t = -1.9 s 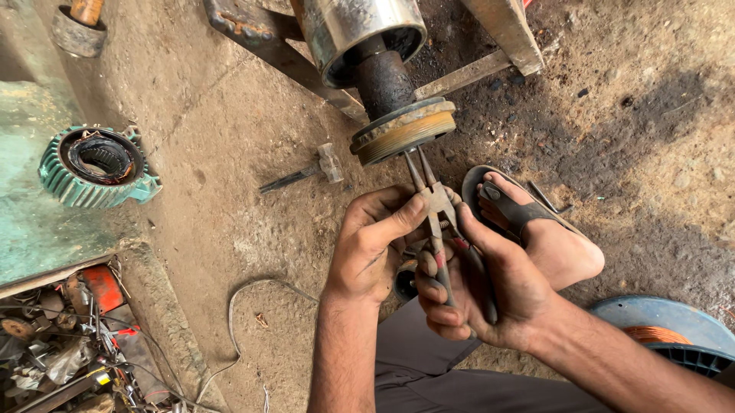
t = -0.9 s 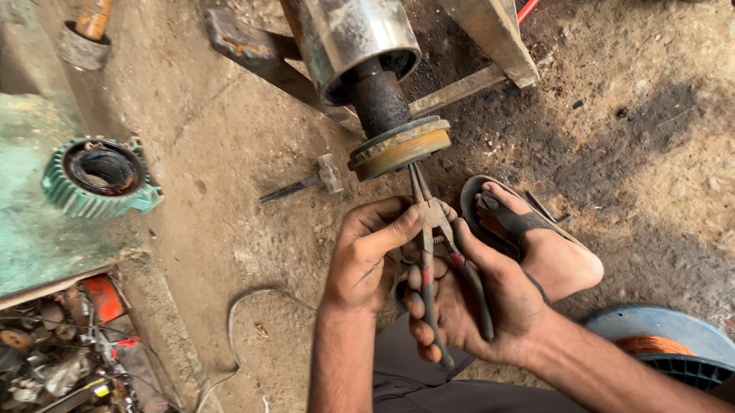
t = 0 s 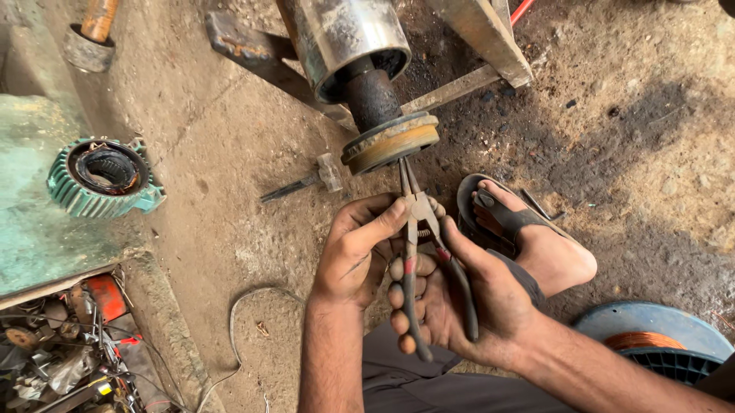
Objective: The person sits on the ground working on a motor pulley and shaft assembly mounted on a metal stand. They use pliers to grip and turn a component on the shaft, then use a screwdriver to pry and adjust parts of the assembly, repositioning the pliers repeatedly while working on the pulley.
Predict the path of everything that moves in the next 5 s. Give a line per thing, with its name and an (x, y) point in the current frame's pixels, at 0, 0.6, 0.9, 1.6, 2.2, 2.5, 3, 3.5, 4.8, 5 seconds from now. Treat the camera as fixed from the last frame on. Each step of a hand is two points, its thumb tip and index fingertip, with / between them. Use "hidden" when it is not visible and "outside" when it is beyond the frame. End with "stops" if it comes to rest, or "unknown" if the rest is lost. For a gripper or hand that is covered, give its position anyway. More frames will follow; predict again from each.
circlip pliers with dark red-marked handles: (426, 245) (422, 245) (420, 247) (421, 245) (431, 242) stops
left hand: (397, 203)/(421, 209) (397, 200)/(424, 205) (393, 201)/(420, 206) (395, 198)/(421, 199) (404, 197)/(426, 201) (402, 197)/(422, 198) (403, 196)/(423, 204) (408, 192)/(426, 198) (404, 192)/(427, 195) (403, 190)/(425, 192)
right hand: (452, 216)/(401, 273) (453, 217)/(387, 272) (446, 217)/(386, 281) (447, 215)/(387, 276) (448, 209)/(409, 272) (447, 210)/(411, 272) (449, 209)/(420, 273) (451, 207)/(432, 269) (459, 198)/(421, 271) (458, 198)/(431, 272)

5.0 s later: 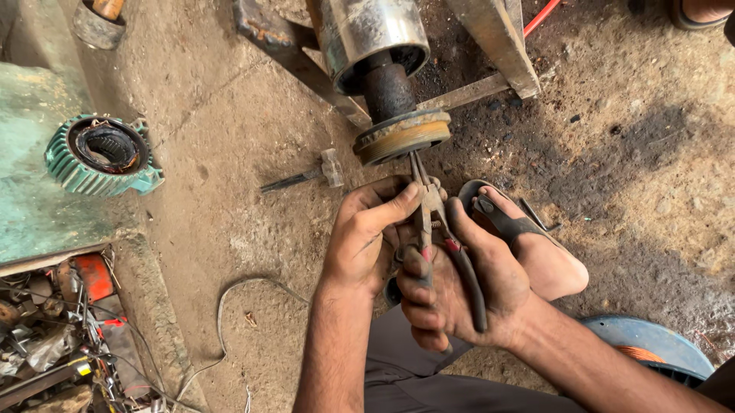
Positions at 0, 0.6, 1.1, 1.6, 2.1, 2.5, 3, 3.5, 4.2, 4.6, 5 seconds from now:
circlip pliers with dark red-marked handles: (438, 235) (445, 237) (457, 232) (457, 231) (454, 234) (461, 230) (472, 218) (469, 221) (471, 210) (475, 215) (473, 217)
green-handled screwdriver: hidden hidden (441, 250) (441, 250) (441, 250) (441, 250) (441, 250) (450, 221) (248, 305) (277, 292) (318, 305)
left hand: (410, 186)/(431, 189) (419, 184)/(434, 188) (431, 183)/(444, 191) (426, 179)/(441, 190) (425, 181)/(440, 190) (427, 182)/(448, 194) (440, 222)/(426, 225) (457, 240)/(451, 231) (367, 203)/(355, 203) (393, 197)/(373, 206) (412, 207)/(402, 211)
right hand: (462, 198)/(431, 267) (468, 195)/(435, 261) (469, 185)/(454, 256) (476, 186)/(442, 254) (473, 187)/(442, 257) (478, 187)/(450, 255) (490, 180)/(486, 250) (488, 181)/(471, 252) (490, 170)/(478, 237) (494, 171)/(478, 241) (496, 171)/(473, 241)

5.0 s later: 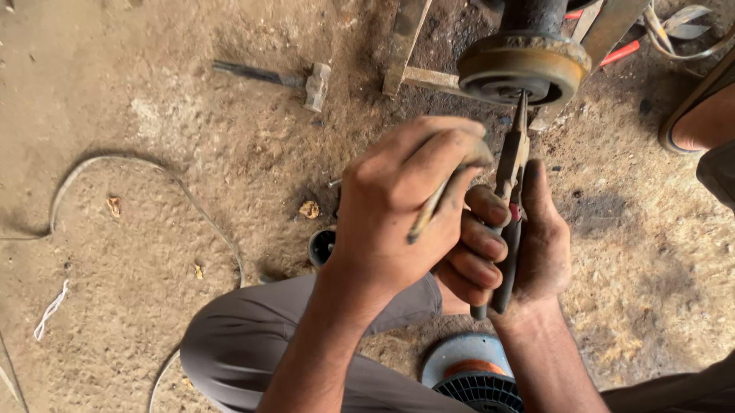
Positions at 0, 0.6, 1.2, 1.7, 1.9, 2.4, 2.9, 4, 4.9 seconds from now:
green-handled screwdriver: (446, 189) (457, 146) (457, 162) (489, 148) (491, 152) (486, 157) (500, 157) (410, 100) (374, 152)
left hand: (476, 154)/(476, 150) (483, 136)/(487, 138) (480, 141)/(493, 148) (486, 142)/(486, 151) (493, 141)/(496, 146) (475, 160)/(483, 160) (488, 132)/(496, 148) (438, 107)/(445, 47) (408, 135)/(416, 136)
right hand: (548, 165)/(509, 219) (544, 164)/(507, 223) (542, 167)/(501, 223) (540, 168)/(494, 224) (540, 168)/(493, 224) (537, 168)/(489, 223) (533, 169)/(484, 223) (539, 168)/(495, 222) (548, 158)/(470, 202)

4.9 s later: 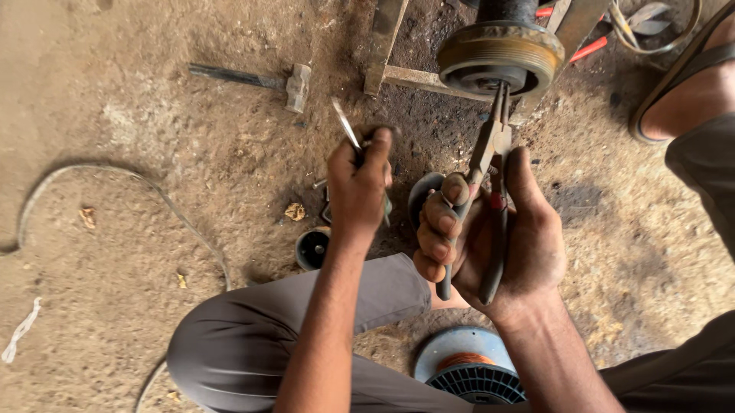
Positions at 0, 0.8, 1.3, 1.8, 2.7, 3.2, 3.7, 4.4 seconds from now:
circlip pliers with dark red-marked handles: (483, 186) (526, 245) (514, 248) (527, 266) (505, 247) (510, 195) (483, 194) (479, 195)
green-handled screwdriver: (359, 149) (513, 234) (521, 242) (532, 251) stops
left hand: (392, 131)/(401, 132) (514, 220)/(509, 221) (519, 179)/(516, 177) (481, 189)/(493, 172) (486, 158)/(502, 161) (516, 151)/(517, 158) (486, 149)/(498, 152) (464, 135)/(465, 145)
right hand: (529, 148)/(457, 192) (528, 282)/(482, 287) (507, 286)/(484, 280) (524, 295)/(491, 303) (547, 279)/(469, 268) (532, 220)/(489, 204) (545, 192)/(467, 196) (504, 204)/(466, 205)

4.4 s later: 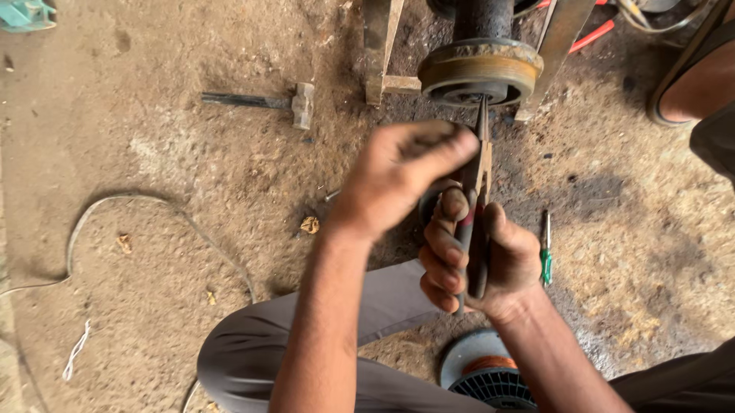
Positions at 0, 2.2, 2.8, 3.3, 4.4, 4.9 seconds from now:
circlip pliers with dark red-marked handles: (475, 204) (535, 203) (557, 239) (561, 242) (534, 247) (549, 235)
left hand: (454, 145)/(459, 154) (501, 9)/(530, 6) (473, 119)/(527, 104) (474, 116)/(519, 96) (477, 116)/(528, 95) (475, 115)/(521, 94)
right hand: (502, 211)/(463, 215) (542, 271)/(570, 211) (537, 297)/(574, 232) (536, 293)/(578, 224) (523, 296)/(557, 231) (532, 287)/(567, 220)

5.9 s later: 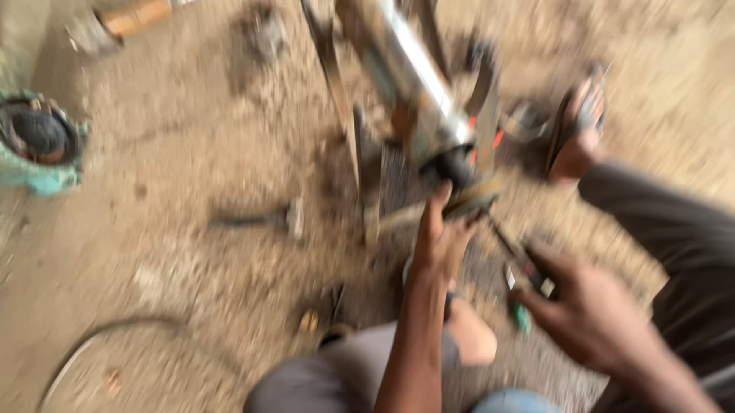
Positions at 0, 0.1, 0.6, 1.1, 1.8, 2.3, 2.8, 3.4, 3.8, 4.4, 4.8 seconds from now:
left hand: (444, 201)/(453, 185) (437, 193)/(451, 178) (456, 200)/(451, 175) (445, 196)/(454, 181) (443, 198)/(461, 184) (448, 215)/(467, 189) (452, 211)/(466, 190) (457, 213)/(467, 189) (458, 215)/(468, 190) (463, 214)/(469, 191) (475, 234)/(470, 217)
right hand: (514, 294)/(524, 259) (509, 284)/(518, 248) (507, 275)/(513, 235) (516, 295)/(520, 257) (532, 296)/(528, 246) (536, 296)/(531, 249) (519, 303)/(522, 250) (521, 297)/(525, 251) (516, 300)/(527, 245) (519, 297)/(534, 284) (522, 293)/(530, 260)

